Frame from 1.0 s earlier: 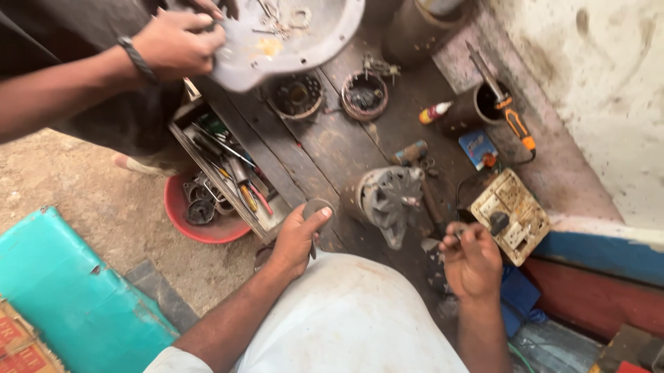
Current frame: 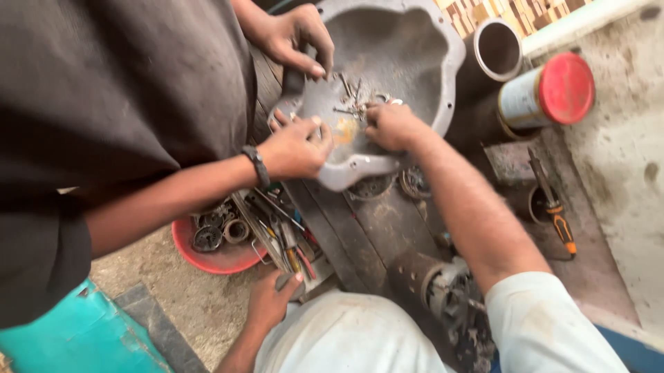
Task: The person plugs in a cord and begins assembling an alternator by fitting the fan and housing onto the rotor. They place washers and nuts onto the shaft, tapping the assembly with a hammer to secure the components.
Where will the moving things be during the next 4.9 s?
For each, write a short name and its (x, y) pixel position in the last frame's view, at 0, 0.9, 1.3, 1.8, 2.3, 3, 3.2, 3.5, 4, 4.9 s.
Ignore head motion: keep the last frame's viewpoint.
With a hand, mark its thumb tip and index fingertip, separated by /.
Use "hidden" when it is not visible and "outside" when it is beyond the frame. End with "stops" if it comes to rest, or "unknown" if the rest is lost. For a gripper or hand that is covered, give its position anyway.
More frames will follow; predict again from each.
round metal disc: (284, 281) (287, 269) (286, 268) (288, 267) (293, 270) (315, 274) (332, 284) (363, 328) outside outside
small metal spacer ring: hidden hidden hidden (354, 99) (373, 177) (408, 321) (431, 326) (431, 353) outside outside
left hand: (301, 276)/(291, 280) (303, 265)/(297, 270) (302, 264)/(296, 273) (302, 264)/(296, 273) (303, 269)/(299, 270) (327, 278)/(318, 286) (338, 286)/(334, 286) (364, 330)/(364, 329) outside outside
right hand: (367, 129)/(371, 123) (348, 87)/(348, 94) (357, 85)/(357, 90) (354, 86)/(354, 94) (390, 76)/(395, 85) (417, 321)/(418, 319) (447, 321)/(429, 309) (423, 368)/(423, 336) outside outside

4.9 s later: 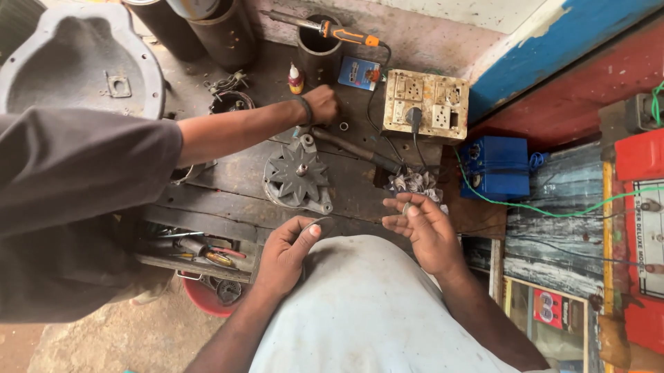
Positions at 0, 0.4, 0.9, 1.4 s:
round metal disc: (316, 228) (308, 222) (307, 240) (306, 241)
small metal spacer ring: (407, 209) (410, 205) (393, 198) hidden
left hand: (316, 228)/(321, 236) (311, 220)/(315, 226) (318, 244)/(314, 233) (317, 251)/(314, 238)
right hand: (412, 210)/(397, 199) (421, 203)/(401, 197) (403, 193)/(387, 191) (363, 181)/(355, 178)

